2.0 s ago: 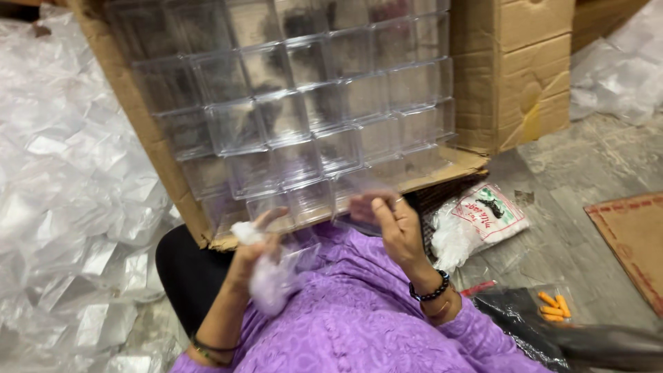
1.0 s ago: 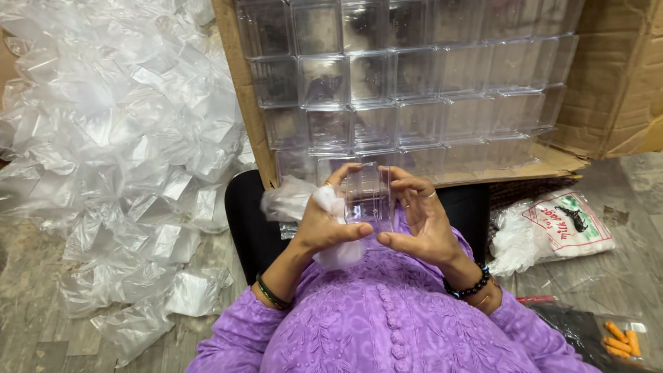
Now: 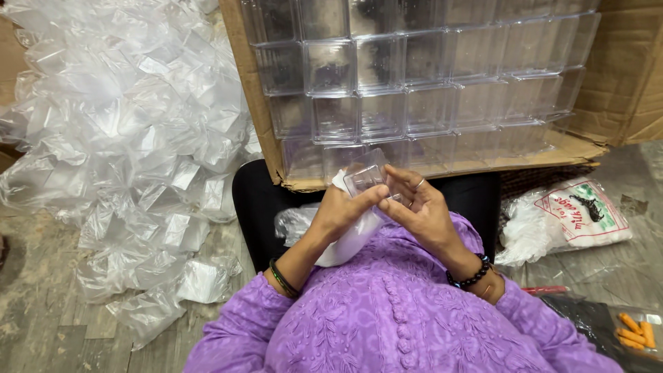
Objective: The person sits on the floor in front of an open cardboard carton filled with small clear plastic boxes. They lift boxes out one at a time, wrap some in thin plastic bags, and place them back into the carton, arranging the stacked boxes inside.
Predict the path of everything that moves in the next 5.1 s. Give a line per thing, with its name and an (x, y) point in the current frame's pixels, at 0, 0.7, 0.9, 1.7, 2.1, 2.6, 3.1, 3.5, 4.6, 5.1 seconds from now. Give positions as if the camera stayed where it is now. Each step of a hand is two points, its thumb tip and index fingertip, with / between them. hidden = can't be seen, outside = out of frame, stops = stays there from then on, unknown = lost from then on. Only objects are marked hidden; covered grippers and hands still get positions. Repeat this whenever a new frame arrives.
bunch of thin white plastic bags: (345, 233) (319, 230) (324, 220) (298, 146) (259, 182) (324, 193) (295, 197) (270, 247) (339, 213) (327, 220)
small clear plastic box: (369, 182) (363, 180) (389, 162) (374, 73) hidden hidden hidden hidden hidden hidden
small clear plastic box: hidden hidden hidden hidden hidden hidden (300, 164) (283, 198) (366, 174) (352, 183)
left hand: (379, 192)/(375, 172) (351, 198)/(349, 191) (354, 183)/(351, 172) (306, 104)/(293, 103) (261, 138)/(265, 137) (344, 158)/(338, 161) (259, 158)/(289, 114) (239, 191)/(275, 165) (363, 194)/(354, 139) (347, 194)/(341, 148)
right hand: (385, 208)/(386, 169) (379, 212)/(384, 161) (403, 161)/(408, 112) (418, 72)/(404, 39) (551, 55)/(572, 39) (569, 32)/(573, 23) (416, 183)/(419, 179) (372, 228)/(374, 204) (376, 205)/(389, 152) (356, 225)/(366, 157)

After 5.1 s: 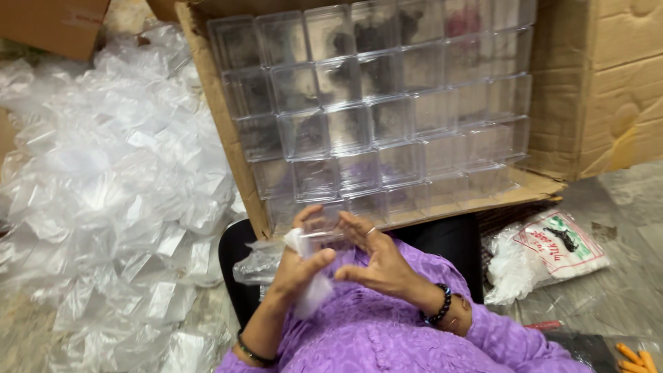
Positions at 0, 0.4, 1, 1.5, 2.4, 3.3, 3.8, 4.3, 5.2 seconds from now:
bunch of thin white plastic bags: (310, 280) (295, 289) (307, 282) (302, 279) (347, 284) (320, 278) (320, 285) (319, 285) (313, 294)
small clear plastic box: (331, 240) (335, 248) (439, 161) hidden hidden hidden hidden hidden hidden
left hand: (327, 253)/(319, 207) (320, 253)/(323, 231) (332, 253)/(331, 237) (320, 245)/(322, 247) (363, 265)/(370, 230) (327, 252)/(330, 215) (345, 278)/(332, 223) (354, 291)/(336, 227) (324, 230)/(347, 225)
right hand: (339, 282)/(343, 214) (339, 284)/(340, 228) (442, 192)/(453, 165) (488, 118)/(509, 104) (436, 236)/(439, 211) (394, 231)/(401, 210) (360, 246)/(367, 222) (357, 293)/(362, 241) (366, 290)/(351, 233)

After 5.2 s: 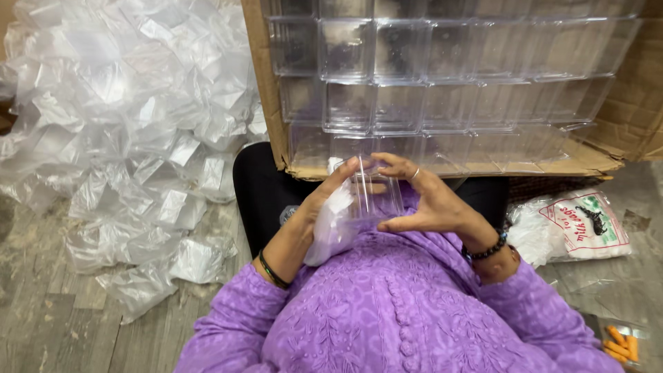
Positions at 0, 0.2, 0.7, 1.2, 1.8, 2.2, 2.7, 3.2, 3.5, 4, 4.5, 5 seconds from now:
bunch of thin white plastic bags: (329, 226) (334, 219) (339, 209) (340, 211) (305, 221) (321, 210) (364, 214) (325, 222) (331, 215) (358, 205) (343, 200) (330, 211)
small clear plastic box: (371, 195) (376, 186) (369, 170) (371, 173) outside hidden hidden hidden hidden hidden hidden hidden
small clear plastic box: hidden hidden hidden hidden hidden hidden hidden (349, 202) (356, 201) (389, 196) (371, 180) (358, 185)
left hand: (353, 163)/(374, 163) (359, 180)/(359, 144) (360, 160)/(354, 134) (351, 177)/(354, 132) (304, 172)/(308, 185) (338, 179)/(322, 183) (397, 202)/(398, 170) (316, 177)/(346, 166) (325, 170)/(352, 166) (349, 162)/(389, 160) (323, 152)/(373, 148) (316, 169)/(357, 154)
right hand: (386, 231)/(380, 171) (387, 219)/(390, 168) (389, 199)/(386, 160) (398, 173)/(389, 150) outside (532, 150)/(560, 140) (495, 191)/(504, 183) (537, 141)/(551, 142) (583, 161)/(597, 147) (549, 153)/(566, 138) (483, 180)/(509, 163) (452, 176)/(456, 153)

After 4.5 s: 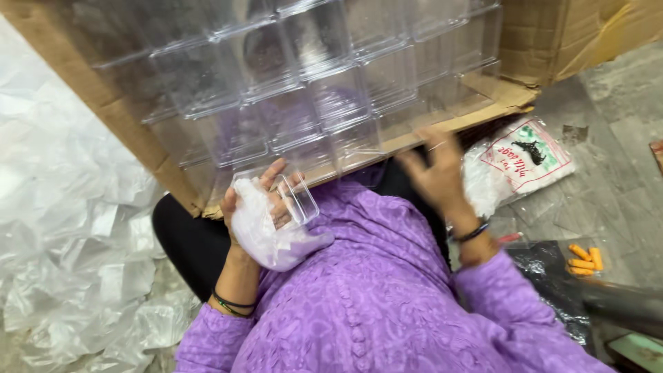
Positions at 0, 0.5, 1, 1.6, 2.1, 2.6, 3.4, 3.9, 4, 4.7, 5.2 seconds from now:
bunch of thin white plastic bags: (267, 230) (261, 243) (264, 250) (259, 261) (261, 262) (255, 253) (246, 254) (253, 244) (254, 235) (264, 164) (270, 174)
small clear plastic box: (290, 199) (279, 208) (272, 199) (265, 216) (268, 220) (262, 211) (265, 210) (359, 24) outside outside outside
left hand: (225, 192)/(283, 163) (226, 210)/(272, 172) (263, 229)/(259, 164) (278, 249)/(256, 172) (284, 253)/(264, 174) (263, 226)/(253, 163) (268, 235)/(247, 166) (249, 191)/(263, 199) (243, 176)/(261, 191) (255, 120)/(257, 109) (259, 131)/(255, 154)
right hand: (409, 153)/(428, 128) (366, 170)/(363, 145) (293, 218)/(290, 163) (294, 245)/(281, 184) (301, 251)/(287, 195) (286, 238)/(270, 183) (296, 215)/(284, 176) (363, 49)/(383, 23) outside (282, 118)/(282, 106) (290, 126)/(290, 125)

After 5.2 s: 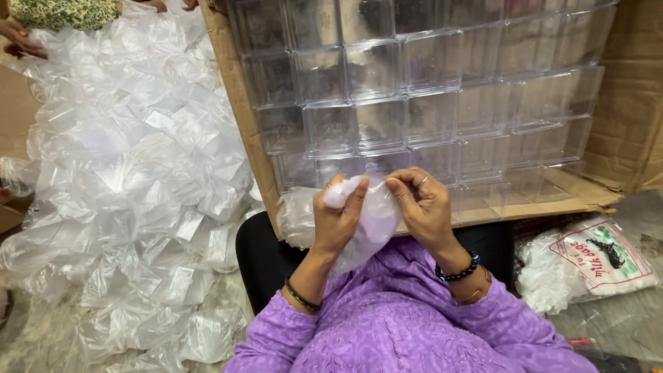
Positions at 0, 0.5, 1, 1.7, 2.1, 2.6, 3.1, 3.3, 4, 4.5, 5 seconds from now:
bunch of thin white plastic bags: (363, 220) (358, 245) (361, 250) (352, 255) (350, 255) (346, 255) (352, 248) (327, 285) (327, 150) (280, 316) (297, 322)
small clear plastic box: (374, 70) (374, 70) (374, 70) (374, 70) (374, 70) (374, 70) (374, 70) (374, 70) (301, 49) (273, 285) (288, 237)
thin clear plastic bag: hidden hidden hidden hidden hidden (361, 231) (367, 235) (363, 241) (325, 49) (267, 288) (289, 239)
left hand: (364, 182)/(353, 200) (374, 210)/(367, 205) (376, 214)/(369, 209) (362, 209)/(360, 217) (365, 213)/(366, 218) (354, 204)/(359, 217) (362, 207)/(367, 212) (335, 211)/(351, 211) (329, 50)/(333, 48) (243, 270)/(253, 267) (258, 276)/(277, 272)
right hand: (391, 183)/(389, 181) (398, 198)/(393, 201) (398, 196)/(393, 206) (405, 193)/(395, 195) (387, 204)/(386, 206) (380, 202)/(375, 197) (384, 197)/(382, 205) (404, 181)/(400, 182) (412, 43)/(407, 65) (293, 258)/(299, 272) (291, 271)/(295, 271)

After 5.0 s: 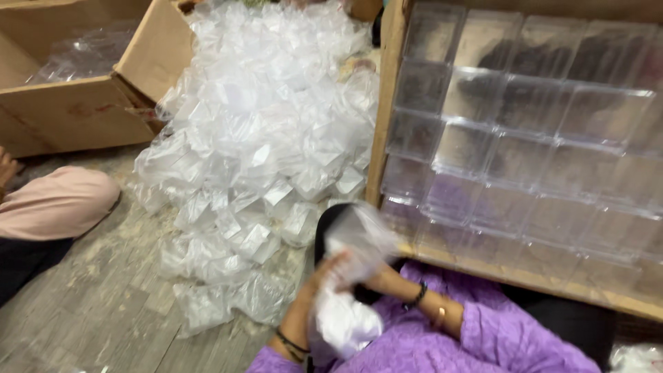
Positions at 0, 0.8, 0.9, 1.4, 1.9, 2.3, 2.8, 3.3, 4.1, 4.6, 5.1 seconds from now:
bunch of thin white plastic bags: (344, 319) (380, 240) (387, 249) (412, 269) (421, 280) (437, 281) (437, 279) (509, 173) (321, 334) (305, 283) (352, 248)
small clear plastic box: (590, 112) (590, 112) (590, 112) (590, 112) (590, 112) (590, 112) (590, 112) (588, 90) (319, 282) (286, 198) hidden
thin clear plastic bag: (360, 238) (313, 226) (313, 226) hidden hidden hidden hidden hidden hidden hidden hidden
thin clear plastic bag: hidden hidden hidden (437, 268) (446, 275) (460, 292) (490, 289) (582, 79) (310, 284) (284, 196) hidden
left hand: (324, 261)/(339, 264) (381, 201)/(379, 188) (403, 210)/(399, 194) (441, 232)/(430, 231) (459, 233)/(441, 251) (480, 249)/(482, 253) (480, 213)/(488, 227) (558, 85)/(543, 95) (304, 278)/(313, 274) (282, 206)/(292, 214) (336, 202)/(345, 194)
right hand: (348, 269)/(351, 271) (396, 231)/(392, 214) (413, 224)/(407, 217) (457, 229)/(451, 225) (483, 228)/(473, 229) (512, 227)/(497, 240) (573, 215)/(564, 228) (640, 99)/(630, 113) (354, 267)/(358, 274) (349, 261)/(350, 257) (403, 241)/(400, 231)

